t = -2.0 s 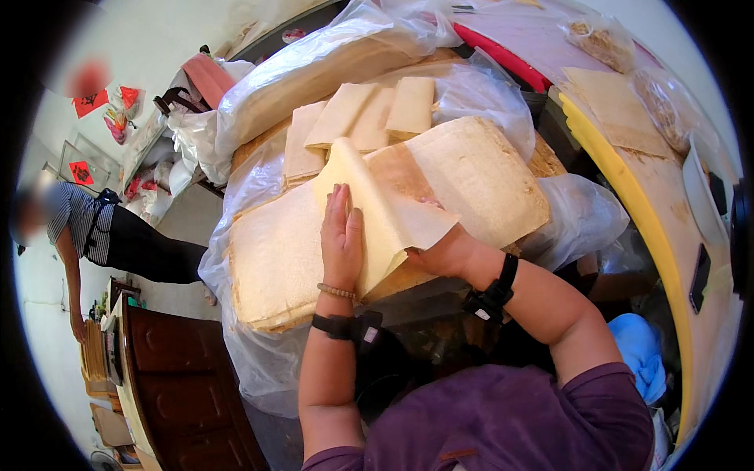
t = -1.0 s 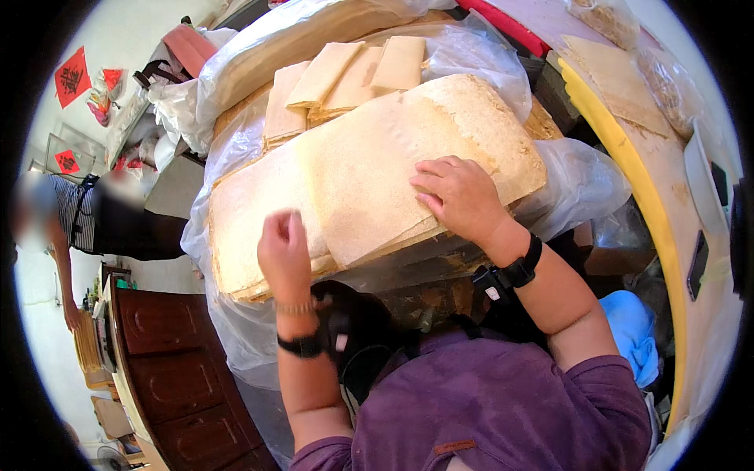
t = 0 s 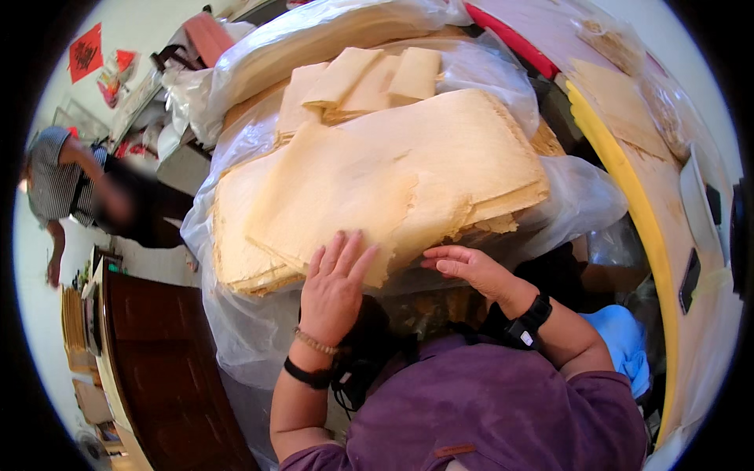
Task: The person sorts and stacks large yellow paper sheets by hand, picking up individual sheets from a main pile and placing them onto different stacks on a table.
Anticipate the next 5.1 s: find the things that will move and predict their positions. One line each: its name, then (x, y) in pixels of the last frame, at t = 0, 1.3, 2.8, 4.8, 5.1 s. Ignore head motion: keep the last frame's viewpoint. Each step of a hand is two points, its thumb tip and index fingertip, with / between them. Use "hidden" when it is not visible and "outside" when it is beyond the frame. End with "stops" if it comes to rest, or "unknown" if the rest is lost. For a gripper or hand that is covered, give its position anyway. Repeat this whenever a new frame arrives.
folded yellow sheet: (353, 198) (329, 205) (317, 202) (326, 204) (333, 180)
left hand: (351, 277)/(371, 245) (319, 273)/(329, 254) (271, 233)/(272, 241) (327, 238)/(314, 203) (287, 223)/(291, 196)
right hand: (441, 259)/(429, 254) (399, 145)/(407, 148) (376, 184)/(378, 178) (351, 212)/(343, 181) (381, 181)/(374, 147)

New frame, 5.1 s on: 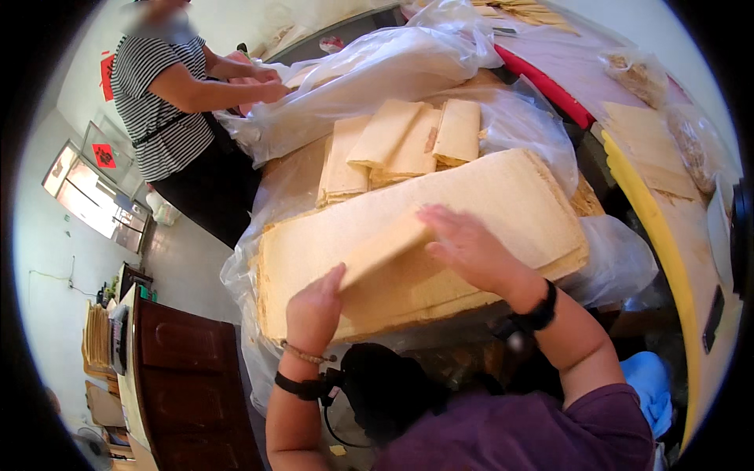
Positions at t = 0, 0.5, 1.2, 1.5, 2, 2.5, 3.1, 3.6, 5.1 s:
folded yellow sheet: (383, 250) (345, 147) (346, 154) stops
large pale yellow sheet: (412, 230) (412, 230) (412, 230) (495, 228) (483, 220) (460, 241) (477, 224) stops
left hand: (335, 287)/(339, 261) (346, 187)/(340, 180) (541, 251)/(540, 240) (531, 245)/(532, 242) (526, 237)/(525, 240) (539, 234)/(529, 237) (532, 220)/(530, 228) (530, 214)/(528, 220) (536, 214)/(534, 219)
right hand: (430, 252)/(422, 217) (564, 193)/(556, 183) (586, 204)/(572, 199) (587, 208)/(574, 212) (563, 225)/(560, 220) (559, 233)/(558, 232) (558, 234)/(555, 232) stops

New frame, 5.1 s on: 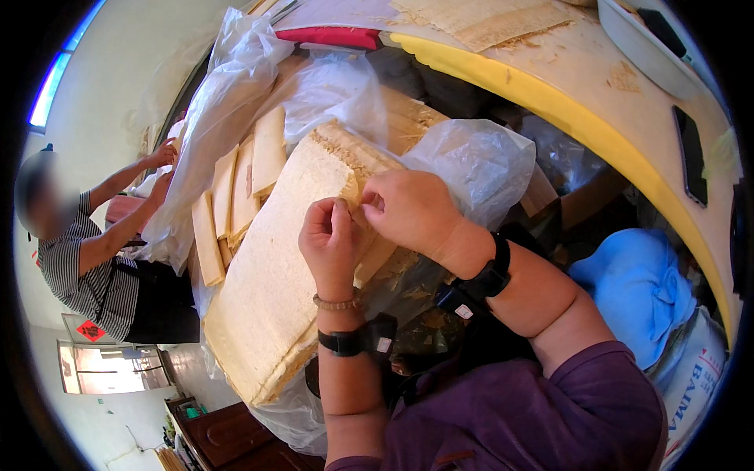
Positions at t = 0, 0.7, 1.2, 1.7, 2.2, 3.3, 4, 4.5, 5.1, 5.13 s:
large pale yellow sheet: (286, 250) (285, 249) (281, 253) (275, 257) (280, 255) (256, 313) (183, 301) (248, 318) (285, 300) (287, 299)
left hand: (338, 199)/(345, 202) (334, 208)/(331, 205) (328, 206)/(323, 207) (323, 202)/(322, 198) (326, 230)/(311, 213) (343, 312)/(322, 295) (247, 335)/(237, 331) (230, 358)/(227, 344) (217, 343)/(217, 331) (218, 343)/(219, 332)
right hand: (370, 202)/(373, 197) (366, 197)/(373, 192) (358, 188)/(367, 186) (358, 218)/(356, 208) (353, 215)/(364, 199) (297, 220)/(316, 243) (115, 182)/(102, 167) (319, 97)/(314, 97) (436, 118)/(425, 119) (438, 115)/(426, 117)

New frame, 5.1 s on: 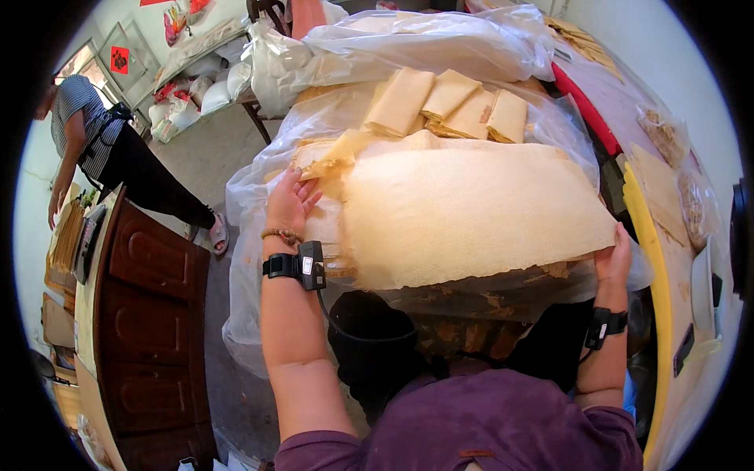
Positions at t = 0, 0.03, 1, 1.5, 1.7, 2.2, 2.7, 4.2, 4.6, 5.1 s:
large pale yellow sheet: (465, 212) (467, 213) (473, 207) (450, 201) (446, 206) (434, 207) (430, 206) (419, 211) (423, 205) (425, 204)
left hand: (296, 170)/(298, 162) (294, 171)/(297, 164) (331, 262)/(334, 270) (295, 230)/(286, 235) (289, 229)/(280, 238) (283, 229)/(277, 232) (285, 225)/(276, 228) (272, 237)/(265, 234) (283, 227)/(276, 223) (278, 229)/(273, 225)
right hand: (618, 221)/(607, 214) (619, 221)/(608, 214) (593, 226)/(585, 217) (616, 235)/(625, 225) (635, 221)/(654, 202) (641, 223)/(648, 207) (650, 219)/(652, 203) (648, 205)/(650, 202) (658, 207)/(659, 210) (648, 237)/(656, 240)

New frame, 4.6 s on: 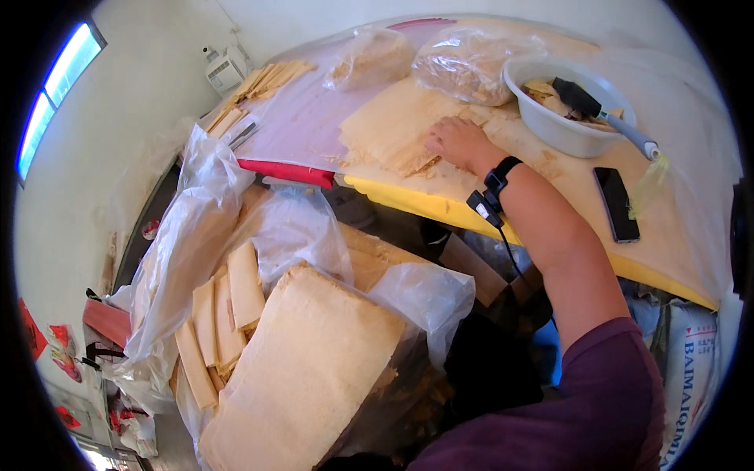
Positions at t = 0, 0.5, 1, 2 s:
small torn yellow sheet: (408, 126) (422, 144) (428, 157) (439, 168)
right hand: (428, 146)/(436, 140) (449, 192)/(463, 174) (481, 205)/(477, 191) (509, 115)/(510, 111)

